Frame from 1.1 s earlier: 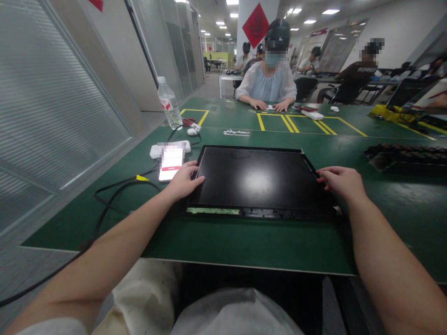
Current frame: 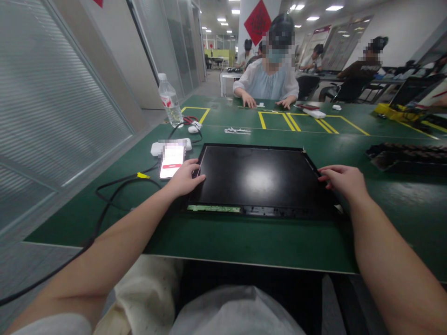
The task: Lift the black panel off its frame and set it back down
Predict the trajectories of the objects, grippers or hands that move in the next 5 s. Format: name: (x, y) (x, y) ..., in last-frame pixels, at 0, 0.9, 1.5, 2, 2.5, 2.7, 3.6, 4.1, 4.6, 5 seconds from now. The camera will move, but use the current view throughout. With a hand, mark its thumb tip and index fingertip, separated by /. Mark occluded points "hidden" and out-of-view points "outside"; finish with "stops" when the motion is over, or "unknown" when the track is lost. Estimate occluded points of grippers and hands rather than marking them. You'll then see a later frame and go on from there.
left hand: (206, 176)/(203, 171) (210, 180)/(207, 166) (207, 202)/(217, 179) (210, 202)/(219, 187) (210, 202)/(218, 189) (213, 190)/(218, 182) (196, 178)/(195, 177) stops

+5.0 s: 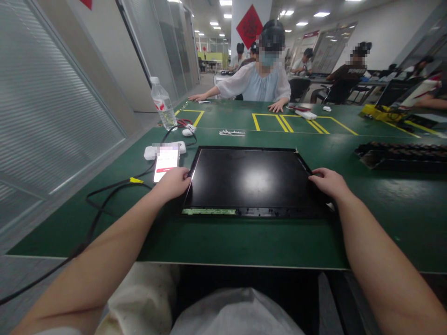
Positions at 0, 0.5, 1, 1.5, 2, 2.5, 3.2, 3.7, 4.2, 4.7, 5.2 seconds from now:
left hand: (191, 179)/(190, 181) (192, 178)/(193, 182) (194, 171)/(196, 163) (196, 173)/(194, 162) (194, 170)/(194, 161) (202, 167)/(191, 160) (201, 172)/(201, 161) (195, 170)/(201, 162) (203, 173)/(201, 165) (200, 172)/(198, 167) (201, 171)/(198, 160)

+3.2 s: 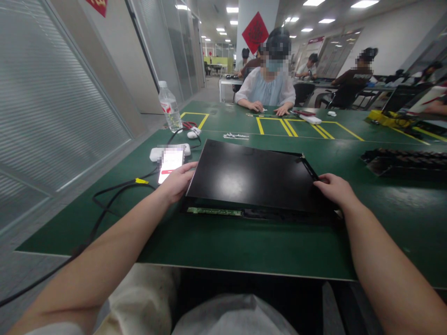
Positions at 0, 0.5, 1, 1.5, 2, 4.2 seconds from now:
left hand: (205, 175)/(205, 163) (199, 172)/(205, 164) (207, 176)/(205, 168) (203, 175)/(202, 169) (205, 174)/(203, 162) (211, 180)/(214, 180)

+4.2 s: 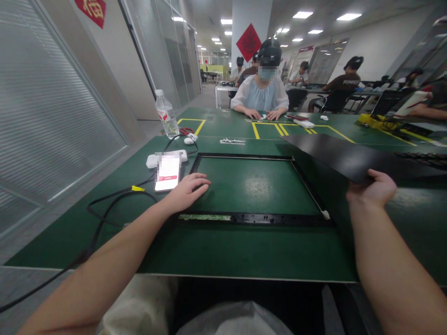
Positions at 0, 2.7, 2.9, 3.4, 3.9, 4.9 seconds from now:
black flat panel: hidden (329, 160) (312, 154) (276, 165) (250, 172) (244, 176)
left hand: (209, 186)/(212, 186) (208, 188)/(210, 186) (203, 180)/(202, 170) (189, 165)/(190, 163) (183, 169)/(187, 161) (185, 170)/(184, 159)

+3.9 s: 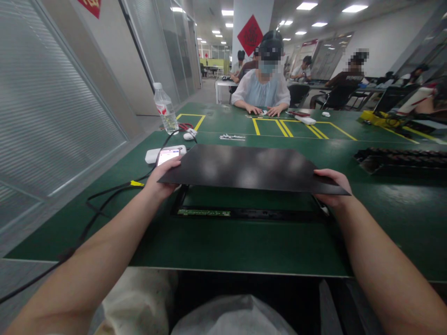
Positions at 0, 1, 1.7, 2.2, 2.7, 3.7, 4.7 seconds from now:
left hand: (182, 164)/(186, 156) (184, 165)/(183, 154) (192, 168)/(189, 161) (195, 169)/(191, 162) (195, 169)/(192, 162) (193, 170)/(192, 162) (193, 169)/(195, 160)

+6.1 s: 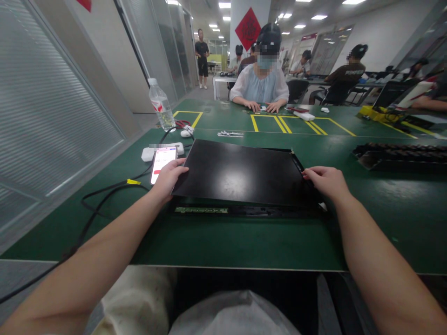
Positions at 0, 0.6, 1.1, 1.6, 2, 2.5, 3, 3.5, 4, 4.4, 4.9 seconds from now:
left hand: (189, 170)/(191, 161) (189, 169)/(192, 159) (188, 169)/(192, 160) (190, 169)/(193, 158) (189, 169)/(192, 161) (191, 170)/(189, 162) (193, 172)/(189, 165) (198, 177)/(196, 171) (198, 179)/(196, 176) stops

